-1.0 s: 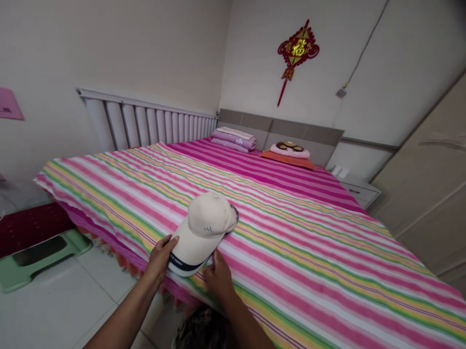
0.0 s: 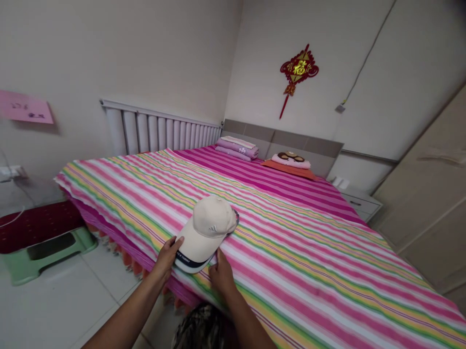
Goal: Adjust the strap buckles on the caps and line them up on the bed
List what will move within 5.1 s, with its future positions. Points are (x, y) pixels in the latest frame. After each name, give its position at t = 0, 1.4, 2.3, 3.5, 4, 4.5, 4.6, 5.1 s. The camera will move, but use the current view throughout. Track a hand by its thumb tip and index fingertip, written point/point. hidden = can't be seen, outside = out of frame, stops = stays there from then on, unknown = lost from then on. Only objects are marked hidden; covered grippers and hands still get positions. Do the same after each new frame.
beige baseball cap: (208, 226) (211, 229) (209, 225) (260, 278) (244, 348) outside outside outside
left hand: (183, 237)/(181, 236) (231, 259)/(220, 283) (199, 228)/(200, 235) (220, 313)/(226, 293) (201, 259)/(216, 264) (218, 292)/(225, 278) (221, 298)/(229, 287) (236, 317)/(238, 308)
right hand: (214, 268)/(214, 242) (393, 348)/(333, 340) (272, 321)/(258, 335) (304, 323)/(286, 287) outside/(279, 331) outside outside/(270, 344) outside

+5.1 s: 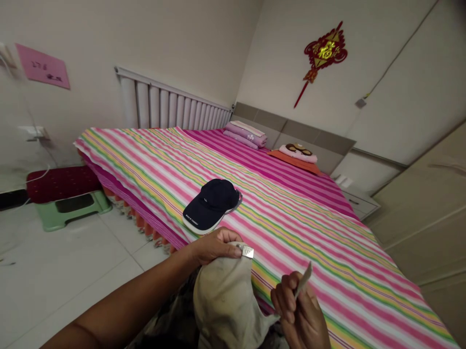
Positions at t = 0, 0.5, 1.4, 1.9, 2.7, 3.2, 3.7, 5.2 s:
beige baseball cap: (226, 301) (228, 303) (231, 313) stops
left hand: (241, 254)/(241, 252) (241, 248)/(241, 249) (246, 257)/(246, 258) (253, 261)/(248, 261) (249, 274)/(250, 260) (244, 257)/(246, 251) (242, 253)/(245, 251) (245, 267)/(247, 260)
right hand: (300, 281)/(291, 284) (301, 278)/(291, 282) (289, 284)/(284, 292) (264, 265)/(261, 278) (257, 263)/(254, 277) (263, 265)/(260, 279) (257, 267)/(259, 283) (256, 269)/(253, 284)

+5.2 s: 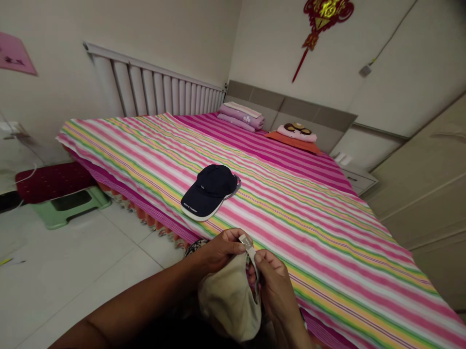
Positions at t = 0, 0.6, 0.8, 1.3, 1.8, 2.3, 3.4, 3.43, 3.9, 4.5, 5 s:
beige baseball cap: (232, 296) (234, 298) (234, 297) (234, 298) (240, 300) (245, 319) outside outside (258, 346) (260, 341) (257, 334)
left hand: (246, 250)/(248, 243) (248, 253)/(250, 250) (248, 250)/(252, 249) (248, 258)/(253, 252) (254, 264)/(258, 253) (260, 278)/(257, 261) (274, 286)/(267, 282) (274, 288)/(267, 283) (278, 294)/(274, 282) (273, 298)/(273, 283) (270, 297)/(273, 280)
right hand: (257, 251)/(254, 265) (258, 249)/(253, 261) (256, 254)/(255, 263) (256, 255)/(256, 264) (258, 256)/(265, 258) (266, 269)/(272, 267) (288, 301)/(284, 315) (287, 301)/(284, 314) (284, 293)/(290, 312) (283, 286)/(286, 301) (278, 282)/(284, 302)

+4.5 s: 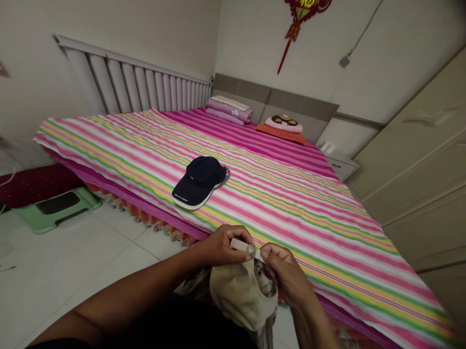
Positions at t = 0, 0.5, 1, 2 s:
left hand: (252, 259)/(253, 249) (250, 258)/(254, 247) (256, 248)/(249, 249) (250, 251)/(247, 255)
right hand: (261, 249)/(264, 262) (257, 247)/(262, 263) (265, 244)/(266, 261) (274, 250)/(277, 263)

